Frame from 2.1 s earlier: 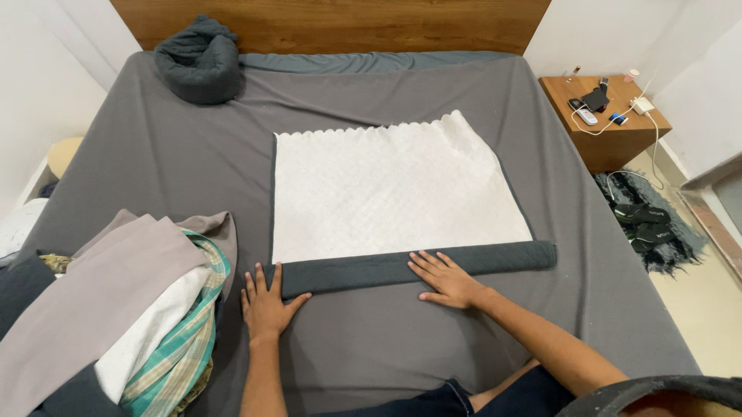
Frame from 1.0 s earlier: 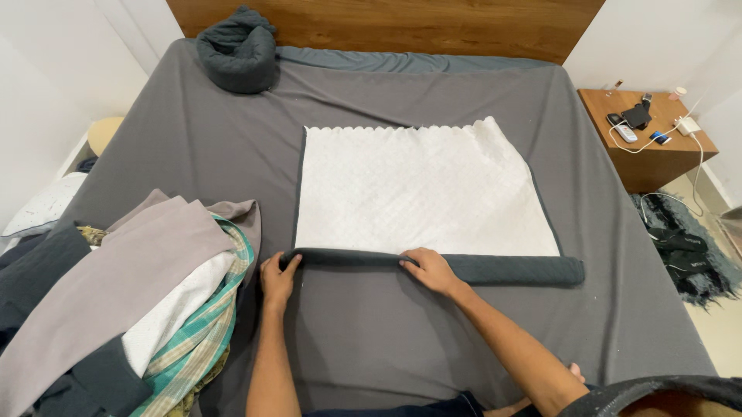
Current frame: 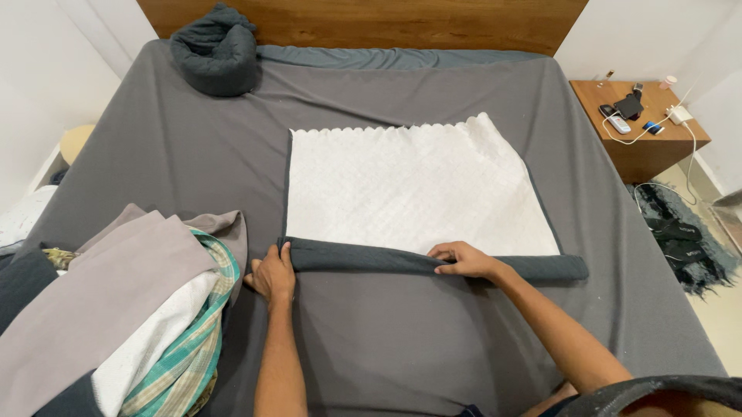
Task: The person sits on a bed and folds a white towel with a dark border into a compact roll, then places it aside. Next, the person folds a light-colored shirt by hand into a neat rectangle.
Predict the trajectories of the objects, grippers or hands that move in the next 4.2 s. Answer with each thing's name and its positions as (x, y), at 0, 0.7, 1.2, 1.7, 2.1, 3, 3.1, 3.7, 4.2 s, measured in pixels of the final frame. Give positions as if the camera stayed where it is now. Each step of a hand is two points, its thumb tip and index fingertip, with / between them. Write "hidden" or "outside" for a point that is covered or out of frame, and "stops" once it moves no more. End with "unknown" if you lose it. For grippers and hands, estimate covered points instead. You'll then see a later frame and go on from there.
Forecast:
white and dark grey quilted towel: (415, 203) (416, 199) (415, 197) (417, 196) (416, 199) (424, 265) stops
left hand: (287, 244)/(280, 258) (284, 241)/(276, 253) (279, 239)/(272, 253) (280, 241)/(268, 246) (287, 259)/(273, 255) (280, 333)/(263, 327) (280, 332)/(263, 327) (357, 346)/(354, 306) (345, 356)/(349, 313)
right hand: (436, 274)/(429, 260) (468, 258)/(465, 249) (533, 236)/(542, 242) (564, 253)/(570, 238) (569, 242)/(560, 240) (579, 297)/(586, 293) (580, 298)/(590, 292) (440, 345)/(429, 308) (436, 339)/(439, 311)

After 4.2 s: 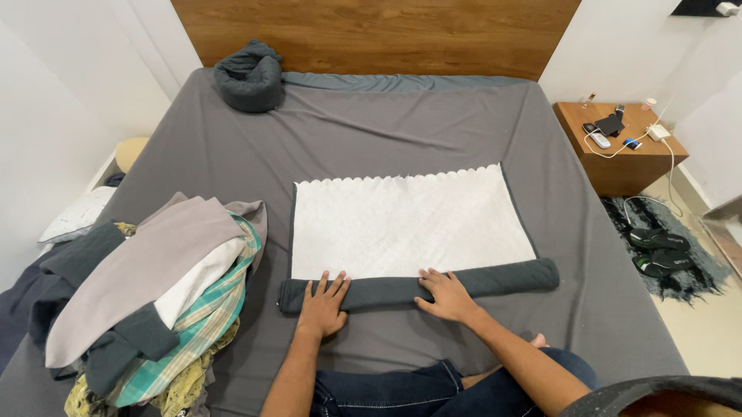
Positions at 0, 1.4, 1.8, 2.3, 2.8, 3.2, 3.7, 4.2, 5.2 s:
white and dark grey quilted towel: (412, 241) (413, 234) (411, 236) (410, 239) (409, 239) (408, 242) (409, 239) (407, 227) (410, 224)
left hand: (342, 314)/(346, 279) (349, 269)/(328, 246) (384, 282)/(368, 253) (344, 270)/(325, 246) (344, 270)/(326, 247) (338, 275)/(327, 249) (297, 314)/(311, 282) (294, 277)/(290, 273) (352, 279)/(344, 252)
right hand: (419, 302)/(423, 281) (378, 261)/(383, 234) (378, 256)/(381, 231) (357, 278)/(365, 252) (493, 250)/(497, 230) (510, 253)/(520, 235) (540, 294)/(523, 268) (538, 241)/(536, 244) (426, 282)/(432, 246)

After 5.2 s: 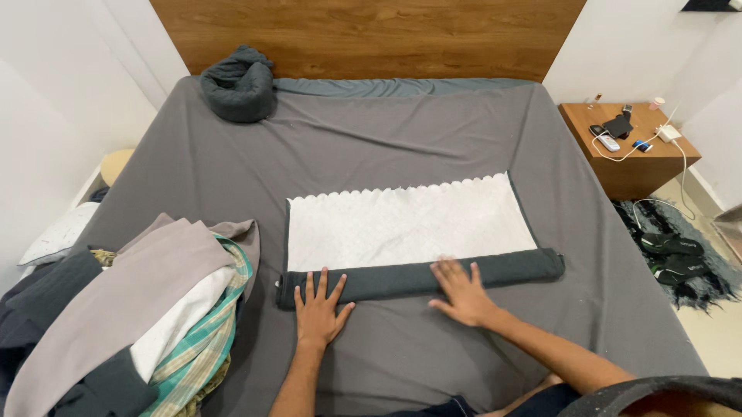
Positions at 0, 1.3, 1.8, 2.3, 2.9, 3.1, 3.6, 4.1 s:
white and dark grey quilted towel: (413, 242) (407, 245) (409, 242) (413, 243) (415, 248) (421, 262) (420, 275) (413, 268)
left hand: (352, 303)/(343, 274) (328, 307)/(294, 275) (384, 307)/(375, 273) (339, 300)/(328, 269) (310, 306)/(315, 283) (306, 322)/(316, 301) (304, 327)/(295, 324) (286, 297)/(268, 296)
right hand: (430, 304)/(436, 264) (485, 292)/(491, 258) (385, 304)/(387, 269) (518, 283)/(512, 254) (544, 286)/(528, 264) (552, 296)/(540, 281) (554, 290)/(560, 288) (540, 263)/(552, 277)

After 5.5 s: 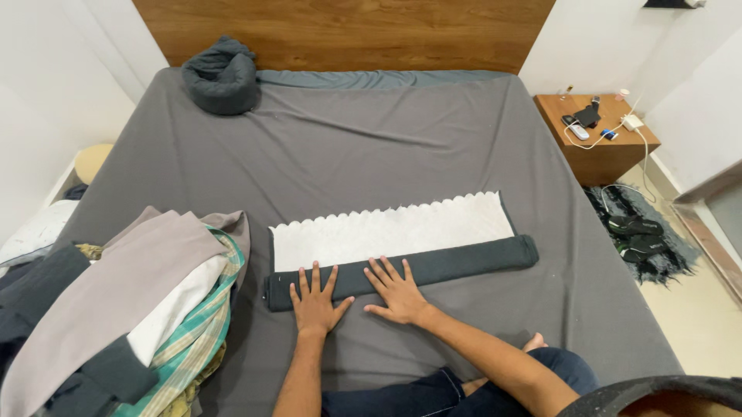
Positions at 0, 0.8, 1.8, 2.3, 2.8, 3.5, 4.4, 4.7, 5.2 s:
white and dark grey quilted towel: (397, 250) (396, 254) (406, 261) (400, 261) (404, 258) (404, 258) (404, 259) (407, 260) (410, 266)
left hand: (353, 300)/(335, 266) (346, 299)/(329, 266) (304, 282)/(295, 279) (281, 269)/(267, 273) (335, 275)/(329, 254) (350, 282)/(338, 259) (325, 292)/(312, 258) (302, 283)/(306, 263) (296, 280)/(285, 277)
right hand: (366, 310)/(368, 269) (501, 277)/(489, 247) (523, 252)/(522, 247) (516, 242)/(532, 241) (453, 258)/(464, 226) (362, 298)/(361, 263) (507, 271)/(500, 245) (520, 266)/(513, 244) (532, 250)/(533, 247)

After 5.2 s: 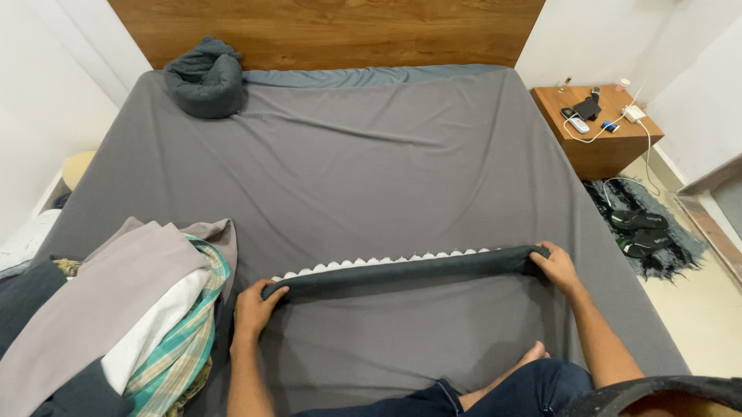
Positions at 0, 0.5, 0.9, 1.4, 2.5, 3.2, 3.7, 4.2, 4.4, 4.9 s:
white and dark grey quilted towel: (403, 272) (401, 259) (403, 259) (400, 256) (412, 281) (408, 282) (418, 282) (425, 279) (422, 278) (417, 278)
left hand: (284, 291)/(273, 287) (273, 269)/(253, 266) (308, 290)/(317, 253) (299, 283)/(297, 250) (276, 290)/(263, 281) (270, 288)/(260, 294) (343, 268)/(321, 255) (369, 274)/(344, 252) (339, 263)/(333, 255) (331, 263)/(328, 257)
right hand: (531, 252)/(532, 249) (524, 240)/(543, 237) (457, 259)/(461, 226) (485, 268)/(477, 234) (374, 278)/(377, 246) (362, 298)/(357, 272) (356, 309)/(366, 262) (357, 311)/(361, 274) (359, 289)/(365, 261) (356, 285)/(357, 281)

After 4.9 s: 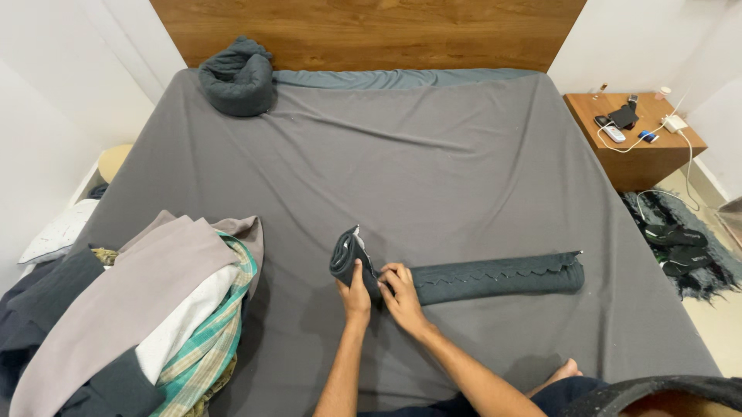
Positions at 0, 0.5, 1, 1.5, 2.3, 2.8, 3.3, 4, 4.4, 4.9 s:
white and dark grey quilted towel: (443, 283) (465, 279) (491, 276) (495, 279) (488, 281) (490, 280) (475, 278) (486, 266) (497, 266) (490, 270)
left hand: (357, 262)/(353, 257) (410, 271)/(384, 242) (431, 303)/(410, 260) (431, 302)/(416, 271) (419, 281)/(378, 264) (418, 280)/(384, 273) (405, 278)/(372, 265) (461, 320)/(445, 271) (467, 244)/(449, 228) (481, 254)/(482, 249)
right hand: (381, 286)/(382, 282) (409, 277)/(406, 246) (448, 273)/(442, 271) (446, 271)/(451, 253) (441, 266)/(447, 263) (440, 256)/(448, 262) (417, 291)/(423, 268) (472, 265)/(481, 257) (501, 268)/(515, 265) (496, 278)/(503, 265)

